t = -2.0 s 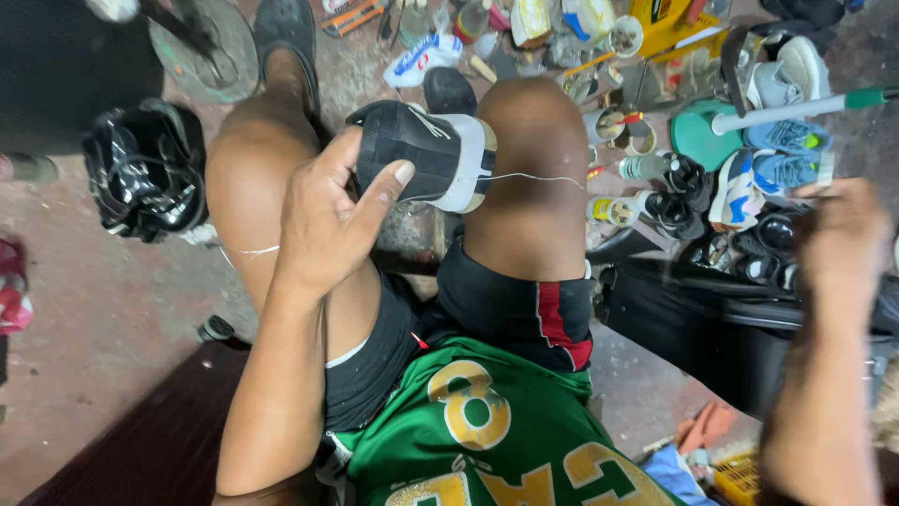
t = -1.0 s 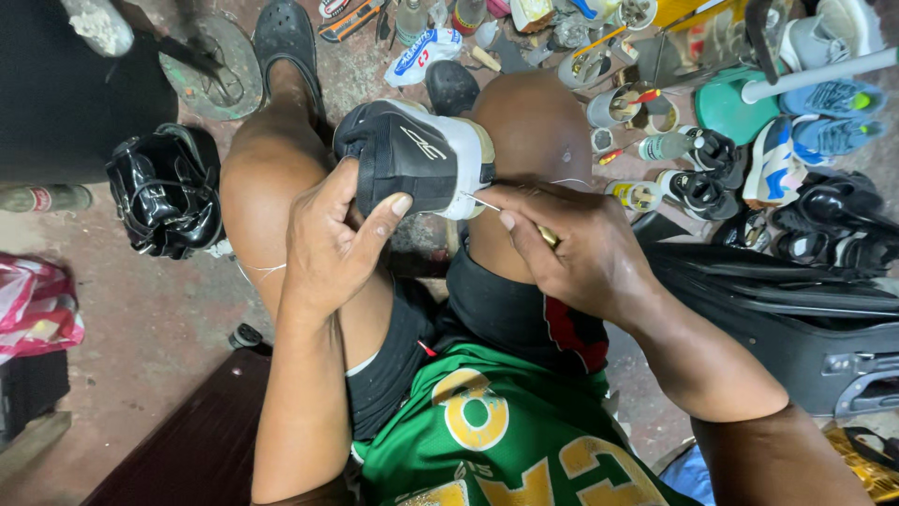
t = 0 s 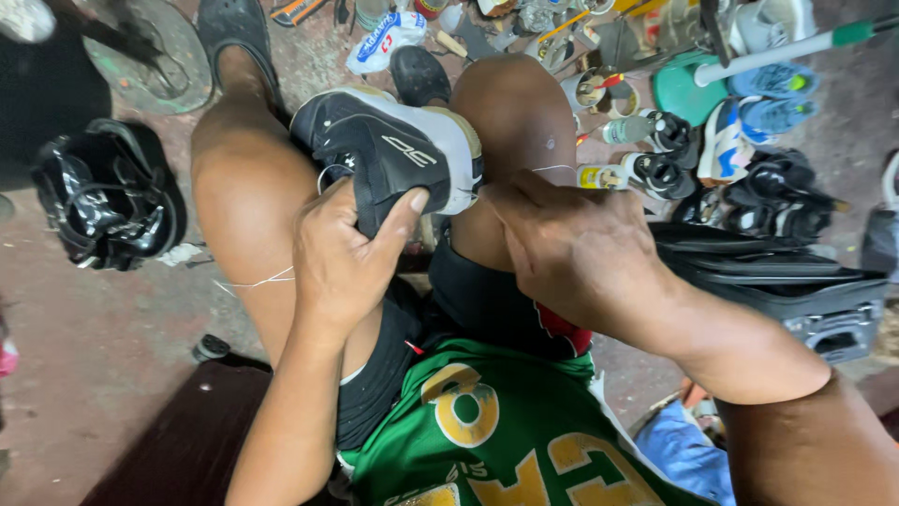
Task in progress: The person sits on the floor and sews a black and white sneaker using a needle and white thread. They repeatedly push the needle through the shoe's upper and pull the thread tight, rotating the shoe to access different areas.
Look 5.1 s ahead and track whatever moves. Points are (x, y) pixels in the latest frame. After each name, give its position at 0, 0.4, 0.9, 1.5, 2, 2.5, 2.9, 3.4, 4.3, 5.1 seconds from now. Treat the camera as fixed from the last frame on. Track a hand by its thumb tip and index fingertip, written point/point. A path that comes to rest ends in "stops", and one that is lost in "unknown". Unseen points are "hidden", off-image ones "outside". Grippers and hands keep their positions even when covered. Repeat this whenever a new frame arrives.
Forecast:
black and white sneaker: (391, 155) (365, 151) (356, 149) (402, 184) (415, 177) (407, 184) (404, 189) (401, 195) (405, 192) (411, 186)
stitching awl needle with wooden handle: hidden hidden hidden (536, 183) (544, 177) (519, 187) hidden hidden (543, 163) (563, 195)
white thread: (551, 169) (551, 169) (551, 169) (238, 250) (224, 255) (281, 270) (288, 269) (282, 270) (513, 178) (489, 202)
left hand: (417, 199)/(409, 190) (409, 193)/(404, 184) (407, 186)/(400, 182) (75, 338)/(53, 324) (416, 226)/(419, 208) (388, 232)/(405, 230) (425, 214)/(433, 210) (438, 220)/(440, 214) (424, 223)/(431, 222) (469, 252)/(450, 229)
right hand: (515, 227)/(491, 200) (491, 220)/(470, 177) (464, 208)/(449, 171) (542, 178)/(549, 168) (548, 186)/(554, 177) (526, 198)/(526, 185) (518, 219)/(504, 208) (504, 226)/(483, 201) (503, 200)/(565, 148) (516, 211)/(576, 183)

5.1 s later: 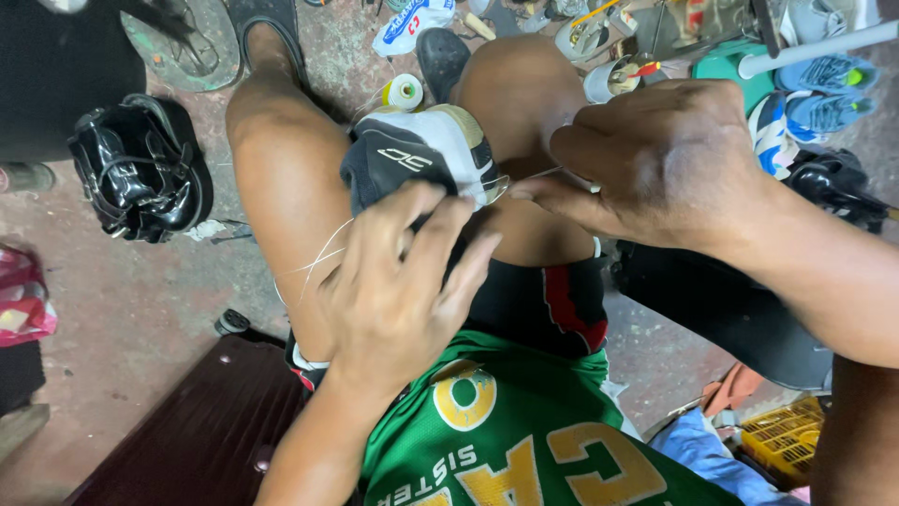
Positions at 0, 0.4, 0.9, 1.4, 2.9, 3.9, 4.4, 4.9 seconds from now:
black and white sneaker: (419, 162) (437, 162) (424, 160) (412, 160) (402, 178) (394, 175) (394, 175) (403, 175)
stitching awl needle with wooden handle: (579, 179) (537, 195) (475, 219) hidden (495, 197) hidden hidden (557, 162)
white thread: (503, 186) (480, 210) (457, 223) (492, 198) (325, 230) (258, 225) (314, 231) (491, 142)
left hand: (476, 234)/(456, 209) (418, 200)/(405, 153) (503, 242)/(442, 114) (501, 253)/(403, 105) (293, 250)/(278, 227) (354, 237)/(341, 246) (333, 237)/(292, 282) (386, 207)/(378, 196)
right hand: (528, 194)/(593, 167) (489, 232)/(502, 157) (490, 232)/(490, 209) (719, 62)/(726, 18) (461, 247)/(470, 142) (436, 188)/(447, 194) (396, 156)/(423, 166) (574, 101)/(521, 126)

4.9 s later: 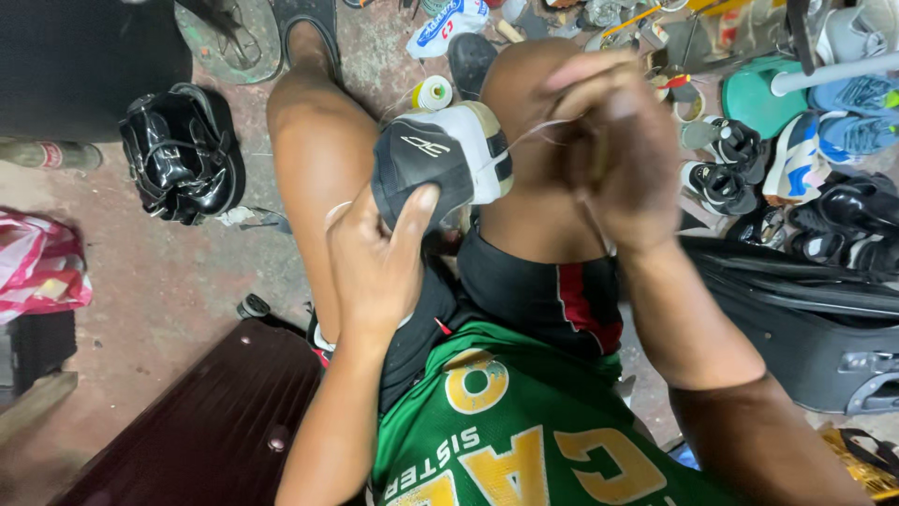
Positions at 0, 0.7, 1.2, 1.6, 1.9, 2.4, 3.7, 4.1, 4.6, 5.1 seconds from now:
black and white sneaker: (441, 166) (431, 138) (427, 137) (426, 135) (424, 129) (421, 125) (453, 166) (439, 166) (434, 175) (447, 172)
stitching awl needle with wooden handle: (601, 152) (580, 218) (559, 221) hidden hidden hidden (599, 188) hidden hidden hidden
white thread: (534, 134) (564, 120) (564, 120) (564, 120) (564, 120) (564, 120) (424, 220) (577, 119) (564, 123) (564, 111)
left hand: (430, 192)/(421, 182) (446, 184)/(439, 165) (443, 192)/(436, 170) (450, 198)/(442, 189) (449, 193)/(446, 181) (447, 192)/(443, 191) (395, 231)/(407, 232) (432, 202)/(435, 219) (451, 203)/(459, 189) (462, 205)/(468, 195)
right hand: (623, 93)/(567, 117) (544, 201)/(524, 174) (544, 208)/(510, 169) (550, 228)/(512, 184) (534, 223)/(513, 175) (461, 215)/(486, 171) (570, 192)/(569, 178) (541, 205)/(538, 188) (546, 228)/(514, 193) (530, 212)/(537, 192)

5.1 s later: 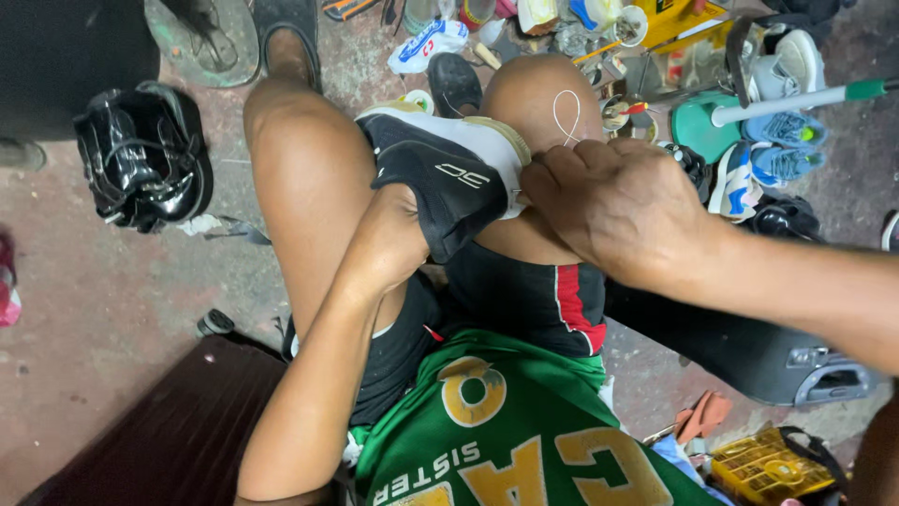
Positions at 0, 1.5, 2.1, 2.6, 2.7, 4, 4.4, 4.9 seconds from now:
black and white sneaker: (447, 176) (468, 158) (499, 158) (490, 139) (491, 143) (508, 168) (503, 150) (440, 163)
stitching awl needle with wooden handle: hidden (562, 199) hidden hidden hidden (603, 189) (624, 204) (603, 194)
white thread: (566, 119) (509, 198) (513, 195) (556, 179) (586, 154) hidden (687, 171) (464, 200)
left hand: (470, 204)/(475, 195) (469, 199)/(465, 157) (530, 250)/(481, 125) (542, 240)/(493, 101) (549, 238)/(495, 91) (496, 197)/(491, 207) (611, 202)/(586, 205) (296, 204)/(271, 224)
right hand: (542, 210)/(550, 190) (530, 221)/(539, 157) (547, 204)/(541, 180) (882, 65)/(877, 52) (786, 97)/(764, 92) (546, 221)/(586, 130) (565, 220)/(610, 147) (552, 224)/(576, 149)

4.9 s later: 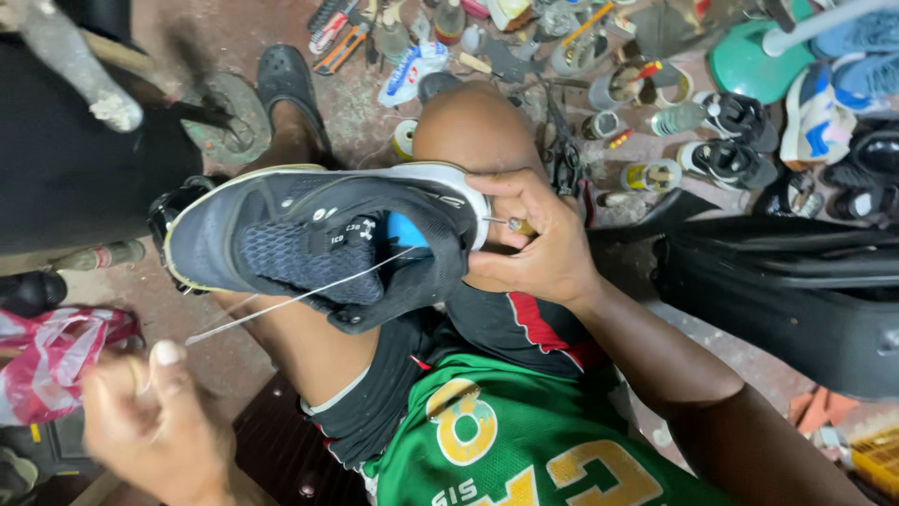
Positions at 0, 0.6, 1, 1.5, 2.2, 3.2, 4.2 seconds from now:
black and white sneaker: (334, 239) (353, 234) (371, 229) (359, 233) (319, 240) (377, 209) (375, 189)
stitching awl needle with wooden handle: (515, 225) (555, 241) (543, 225) hidden hidden (604, 231) (555, 269)
white thread: (302, 297) (500, 240) hidden hidden hidden (523, 195) (530, 206)
left hand: (169, 329)/(157, 348) (434, 271)/(420, 271) (430, 265)/(421, 276) (450, 280)/(445, 276) (413, 282)/(415, 278) (426, 264)/(389, 224) (445, 259)/(422, 237)
right hand: (469, 265)/(475, 187) (533, 289)/(523, 169) (505, 261)/(519, 201) (535, 210)/(545, 230) (477, 180)/(494, 210) (599, 233)/(586, 209) (519, 252)/(498, 231)

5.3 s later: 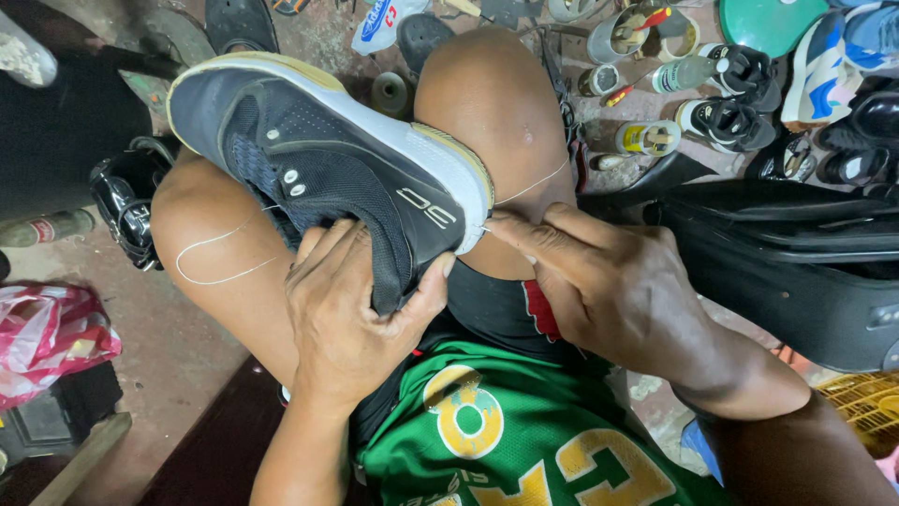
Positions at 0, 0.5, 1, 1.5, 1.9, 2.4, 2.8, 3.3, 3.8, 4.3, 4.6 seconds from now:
black and white sneaker: (337, 169) (318, 165) (300, 172) (338, 185) (314, 194) (356, 183) (388, 171) (317, 206) (333, 199) (329, 208) (339, 203)
stitching awl needle with wooden handle: (494, 232) (509, 228) (523, 223) (537, 219) (514, 237) (559, 221) (602, 212) (497, 233) hidden hidden hidden
white thread: (534, 184) (534, 184) (534, 184) (290, 302) (265, 318) (371, 286) (436, 277) hidden hidden hidden (513, 193)
left hand: (444, 263)/(405, 246) (440, 253)/(418, 247) (426, 254)/(405, 247) (161, 372)/(177, 375) (382, 274)/(379, 263) (313, 335)/(270, 296) (328, 348)/(319, 346) (337, 306)/(342, 287) (386, 259)/(400, 244) (385, 269)/(394, 261) (395, 257)/(404, 255)
right hand: (545, 260)/(499, 214) (533, 265)/(502, 225) (475, 242)/(470, 230) (514, 226)/(510, 209) (490, 241)/(489, 227) (528, 226)/(525, 220) (569, 218)/(568, 216) (504, 236)/(501, 233) (470, 268)/(438, 254) (460, 278)/(461, 257) (455, 254)/(491, 213)

